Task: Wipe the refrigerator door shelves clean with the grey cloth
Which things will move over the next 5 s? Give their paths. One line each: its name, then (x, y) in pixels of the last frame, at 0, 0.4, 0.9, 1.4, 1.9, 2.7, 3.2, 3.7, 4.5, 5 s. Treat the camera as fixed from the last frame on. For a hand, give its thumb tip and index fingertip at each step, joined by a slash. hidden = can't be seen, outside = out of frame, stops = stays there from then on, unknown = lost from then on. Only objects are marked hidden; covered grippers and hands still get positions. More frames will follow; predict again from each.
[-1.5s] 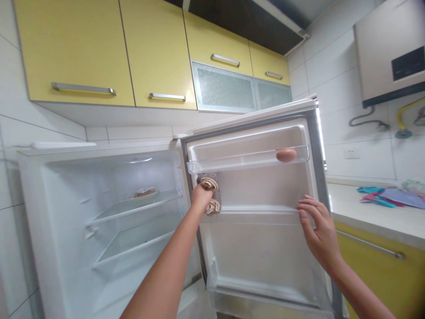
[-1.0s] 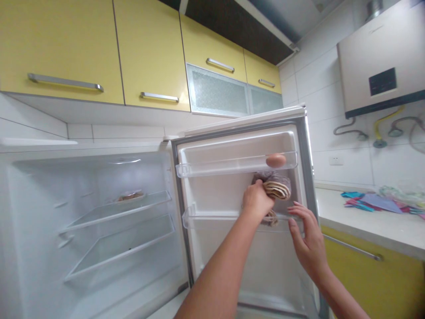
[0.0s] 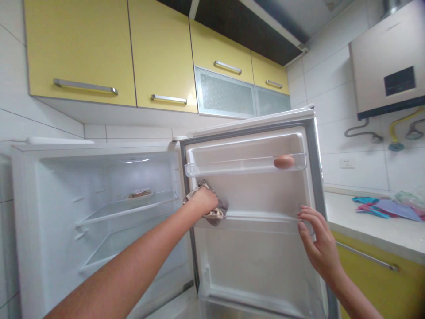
grey cloth with striped edge: (209, 205) (216, 202) (264, 195) (270, 198) (207, 198) (243, 202) (284, 196) (246, 188) (185, 177) (193, 172)
left hand: (212, 206)/(212, 209) (217, 203)/(214, 205) (265, 195)/(262, 196) (269, 204)/(267, 204) (204, 204)/(205, 207) (242, 203)/(242, 203) (294, 184)/(289, 184) unknown
right hand: (300, 225)/(297, 220) (299, 224)/(296, 220) (299, 224)/(295, 220) (299, 224)/(296, 219) (299, 225)/(296, 220) (312, 224)/(304, 217) (309, 224)/(303, 216) (312, 230)/(305, 221) (302, 168)/(303, 151) (302, 168)/(302, 151)

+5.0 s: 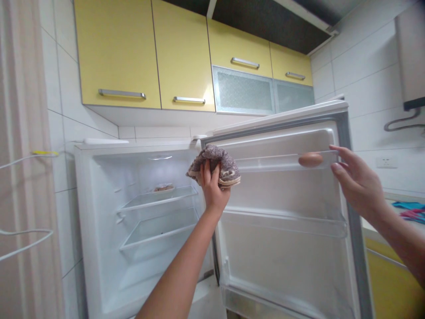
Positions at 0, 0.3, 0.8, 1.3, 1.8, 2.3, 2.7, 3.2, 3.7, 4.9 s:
grey cloth with striped edge: (214, 167) (228, 166) (309, 162) (292, 164) (216, 167) (231, 176) (293, 181) (238, 185) (217, 162) (229, 165)
left hand: (226, 181)/(221, 164) (241, 185)/(239, 167) (318, 185)/(337, 165) (298, 181)/(316, 172) (225, 183)/(223, 165) (226, 166)/(227, 169) (281, 163)/(287, 166) (231, 172)/(236, 174) (228, 177)/(223, 159) (235, 184)/(239, 164)

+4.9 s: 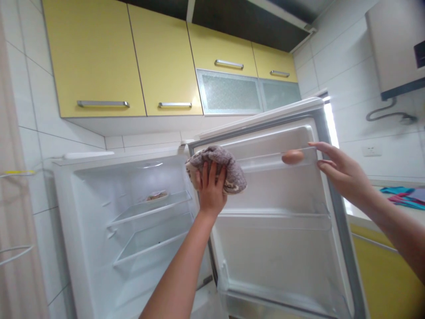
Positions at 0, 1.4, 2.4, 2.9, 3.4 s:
grey cloth with striped edge: (216, 169) (280, 184) hidden hidden (285, 142)
left hand: (224, 187)/(226, 167) (264, 168)/(271, 167) unknown
right hand: (318, 162)/(310, 145) (328, 167)/(310, 145) (319, 166)/(309, 145) stops

